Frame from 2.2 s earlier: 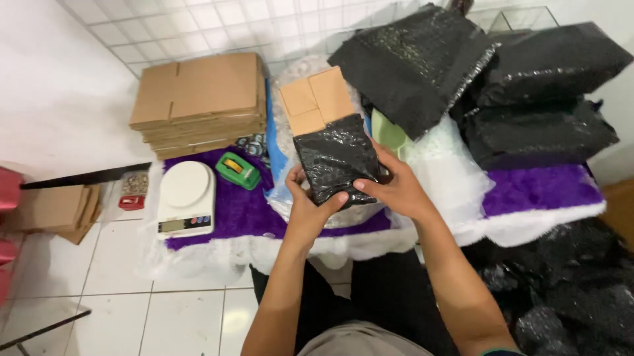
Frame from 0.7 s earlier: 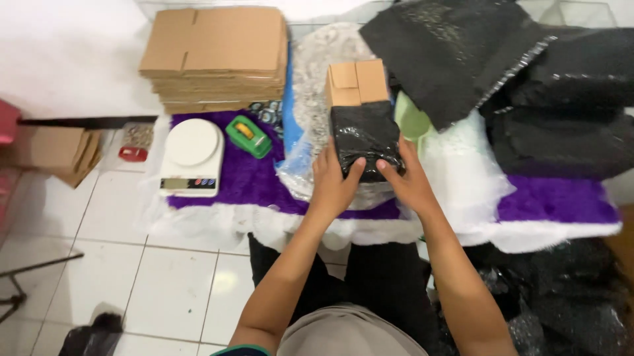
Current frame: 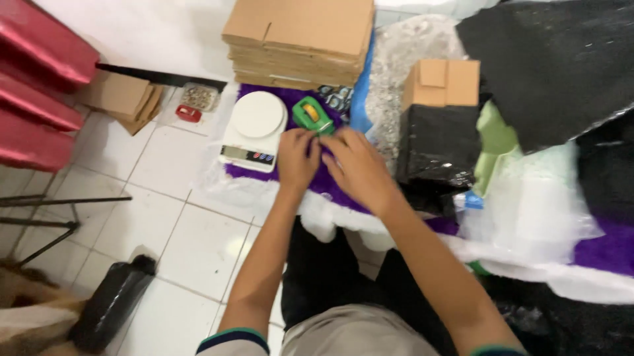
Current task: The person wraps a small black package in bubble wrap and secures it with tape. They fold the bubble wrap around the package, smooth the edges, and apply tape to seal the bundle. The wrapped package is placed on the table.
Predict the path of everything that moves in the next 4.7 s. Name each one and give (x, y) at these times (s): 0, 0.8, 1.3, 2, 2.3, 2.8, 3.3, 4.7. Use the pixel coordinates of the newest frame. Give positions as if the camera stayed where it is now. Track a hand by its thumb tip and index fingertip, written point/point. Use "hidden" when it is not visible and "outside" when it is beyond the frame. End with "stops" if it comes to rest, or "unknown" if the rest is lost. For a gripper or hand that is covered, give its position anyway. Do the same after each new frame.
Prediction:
piece of clear tape: hidden hidden hidden (327, 130) (327, 131) (377, 163) (442, 195) (447, 189)
left hand: (316, 140)/(316, 134) (320, 137)/(318, 134) (321, 139)/(318, 135) (321, 138)/(318, 135) (320, 138)/(316, 131) (377, 170)/(373, 156) (442, 195)/(442, 193) (427, 193)/(428, 189)
right hand: (324, 158)/(319, 141) (326, 121)/(332, 123) (326, 119)/(329, 125) (330, 134)/(335, 123) (331, 133)/(336, 122) (381, 169)/(398, 172) (445, 195)/(460, 191) (455, 196)/(494, 183)

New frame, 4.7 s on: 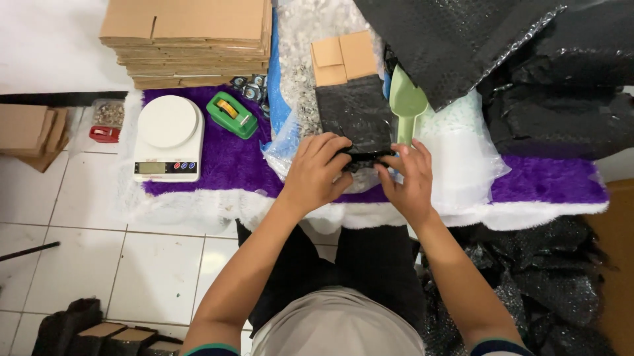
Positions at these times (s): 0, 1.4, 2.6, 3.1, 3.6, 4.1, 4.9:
cardboard box half covered in black wrap: (352, 97) (347, 90) (338, 97) (337, 98) (334, 96) (335, 96) (317, 101)
piece of clear tape: (365, 158) (371, 147) (363, 148) (360, 142) hidden hidden hidden
left hand: (348, 166)/(347, 162) (362, 146)/(355, 147) (356, 144)/(354, 148) (355, 144)/(356, 149) (355, 144)/(352, 136) (354, 144)/(354, 126) (256, 152)/(254, 144)
right hand: (375, 163)/(402, 143) (381, 146)/(420, 130) (369, 147)/(371, 151) (366, 142)/(367, 143) (361, 138)/(364, 136) (363, 129)/(401, 99) (357, 129)/(400, 86)

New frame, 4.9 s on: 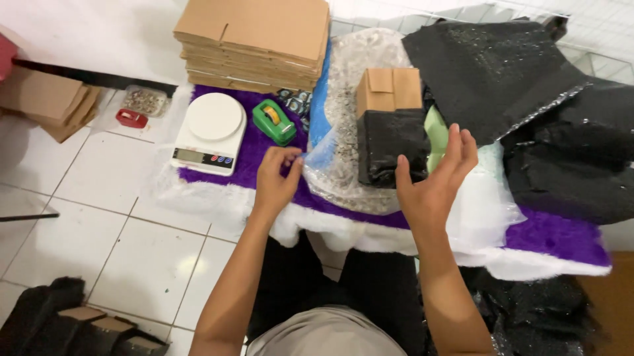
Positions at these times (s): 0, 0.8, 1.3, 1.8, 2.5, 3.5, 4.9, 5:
black bubble wrap sheet: (490, 74) (490, 74) (488, 86) (529, 88) (400, 124) (383, 92) (374, 61) (373, 62)
left hand: (299, 160)/(299, 152) (294, 163)/(292, 154) (300, 163)/(300, 151) (428, 174)/(420, 137) (329, 97)/(330, 104) (306, 75)/(304, 74) (327, 76)/(327, 94) (355, 79)/(349, 94)
right hand: (403, 155)/(456, 124) (381, 146)/(397, 127) (518, 121)/(514, 122) (595, 81)/(582, 108) (480, 159)/(504, 151) (466, 93)/(523, 67) (435, 125)/(472, 101) (378, 153)/(434, 119)

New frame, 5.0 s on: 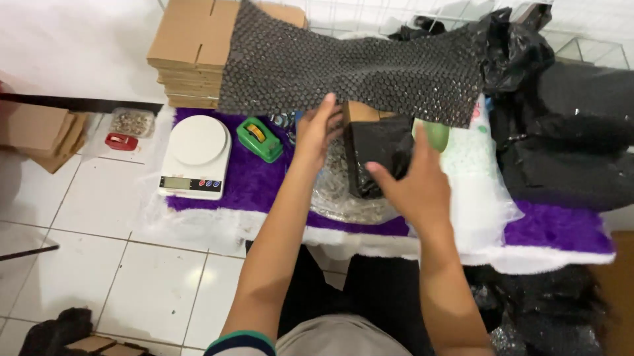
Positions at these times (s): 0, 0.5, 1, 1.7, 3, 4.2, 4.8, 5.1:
cardboard box half covered in black wrap: (378, 144) (358, 143) (386, 235) (376, 128) (376, 126) (377, 155) stops
black bubble wrap sheet: (352, 71) (349, 70) (346, 86) (342, 96) (335, 100) (337, 94) (407, 71) (409, 69)
left hand: (335, 91)/(332, 104) (341, 98)/(333, 110) (347, 124)/(351, 135) (360, 144)/(356, 146) (340, 130)/(337, 141) (313, 132)/(306, 145) (378, 107)/(376, 98) (412, 118)/(402, 92)
right hand: (364, 166)/(419, 125) (347, 152)/(394, 101) (406, 253)/(436, 172) (371, 147)/(420, 109) (359, 147)/(414, 102) (434, 110)/(467, 100) (467, 106)/(470, 109) (468, 83)/(466, 85)

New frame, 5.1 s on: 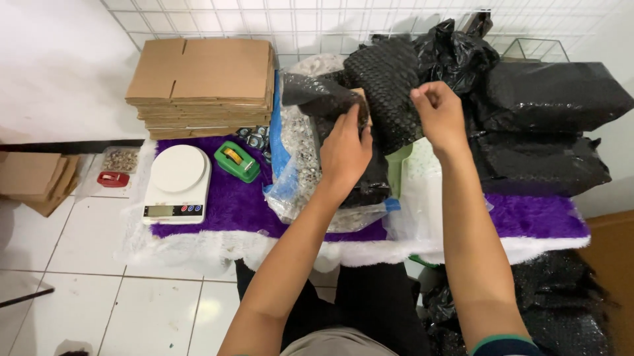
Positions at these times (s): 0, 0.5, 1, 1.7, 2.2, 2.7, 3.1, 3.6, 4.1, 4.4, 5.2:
black bubble wrap sheet: (362, 84) (339, 90) (333, 92) (330, 95) (328, 94) (349, 105) (331, 100) (325, 96) (325, 98) (327, 87) (316, 101)
left hand: (367, 128)/(356, 106) (346, 127)/(335, 103) (341, 125)/(342, 108) (271, 98)/(283, 80) (292, 27)/(303, 24) (348, 56)/(353, 61) (314, 41)/(313, 38) (257, 90)/(281, 66) (303, 37)/(292, 54) (345, 142)/(346, 143) (346, 158)/(345, 164)
right hand: (418, 91)/(418, 94) (369, 104)/(370, 107) (352, 115)/(340, 116) (337, 127)/(340, 144) (328, 138)/(334, 153) (334, 143)/(326, 136) (337, 140)/(331, 135) (349, 136)/(342, 137) (351, 131)/(357, 140) (364, 120)/(366, 140) (321, 116)/(338, 137)

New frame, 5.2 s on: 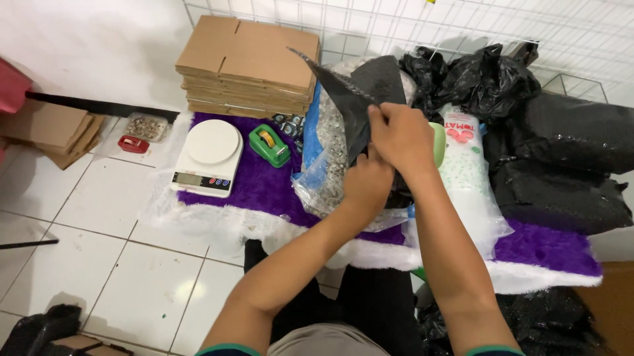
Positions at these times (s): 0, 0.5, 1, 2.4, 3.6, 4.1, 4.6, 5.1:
black bubble wrap sheet: (365, 97) (366, 102) (373, 107) (377, 109) (377, 109) (375, 104) (371, 100) (368, 104)
left hand: (382, 157)/(379, 162) (365, 165)/(363, 168) (361, 167)/(363, 169) (367, 150)/(373, 156) (333, 100)/(343, 74) (354, 61)/(358, 62) (367, 44)/(341, 61) (393, 55)/(370, 61)
right hand: (369, 111)/(381, 135) (399, 118)/(392, 136) (400, 134)/(407, 157) (410, 144)/(407, 162) (404, 146)/(412, 145) (404, 146)/(407, 147) stops

